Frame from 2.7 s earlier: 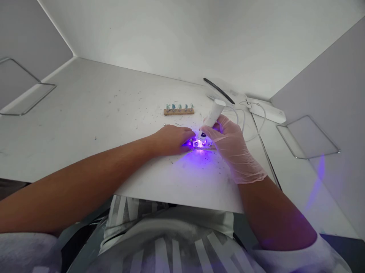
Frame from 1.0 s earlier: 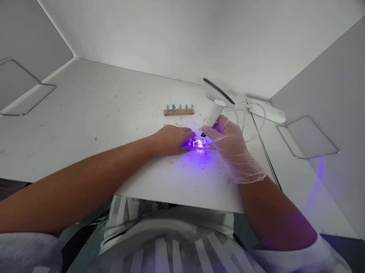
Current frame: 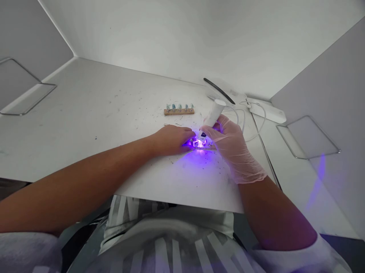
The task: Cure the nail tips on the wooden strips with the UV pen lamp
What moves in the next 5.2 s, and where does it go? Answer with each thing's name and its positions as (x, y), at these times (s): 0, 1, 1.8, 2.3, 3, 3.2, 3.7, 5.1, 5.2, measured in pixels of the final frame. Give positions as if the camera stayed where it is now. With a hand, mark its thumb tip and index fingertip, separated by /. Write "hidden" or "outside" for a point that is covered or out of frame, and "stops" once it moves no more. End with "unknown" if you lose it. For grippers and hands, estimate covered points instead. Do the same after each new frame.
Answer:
white UV pen lamp: (212, 118) (212, 118) (212, 118) (212, 118) (216, 113) (219, 110) (219, 108) (214, 112) (215, 117)
wooden strip with pale nail tips: (202, 146) (203, 146) (203, 146) (203, 146) (206, 146) (207, 148) (208, 151) (216, 154) (216, 154)
left hand: (194, 147)/(190, 143) (193, 148)/(190, 143) (194, 148)/(190, 143) (192, 146)/(190, 145) (192, 147)/(189, 144) (191, 148)/(189, 146) (193, 150)/(190, 149) (174, 138)/(173, 134) (174, 140)/(173, 135)
right hand: (203, 127)/(203, 123) (203, 127)/(202, 123) (202, 127)/(202, 123) (203, 127)/(202, 123) (206, 120)/(206, 116) (209, 117)/(208, 114) (210, 115)/(213, 118) (211, 119)/(215, 121) (214, 126)/(218, 125)

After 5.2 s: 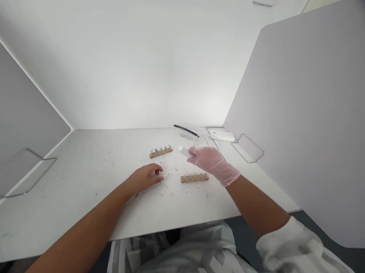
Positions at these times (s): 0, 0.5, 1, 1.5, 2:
white UV pen lamp: (186, 153) (186, 166) (187, 163) stops
left hand: (162, 177)/(161, 173) (157, 176)/(157, 173) (154, 171)/(154, 168) (154, 170)/(153, 167) (153, 169)/(151, 167)
right hand: (187, 159)/(190, 157) (189, 169)/(190, 165) (192, 156)/(192, 152) (215, 185)/(213, 174) (207, 182)/(205, 174)

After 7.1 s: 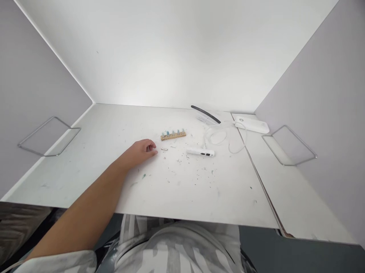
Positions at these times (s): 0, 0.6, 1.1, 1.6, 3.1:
white UV pen lamp: (200, 152) (200, 152) (200, 152) (198, 152) (211, 136)
wooden strip with blue nail tips: (173, 136) (173, 136) (173, 136) (173, 135) (190, 159)
left hand: (155, 151)/(154, 150) (155, 144)/(152, 141) (160, 142)/(156, 136) (164, 140)/(162, 138) (177, 161)/(173, 160)

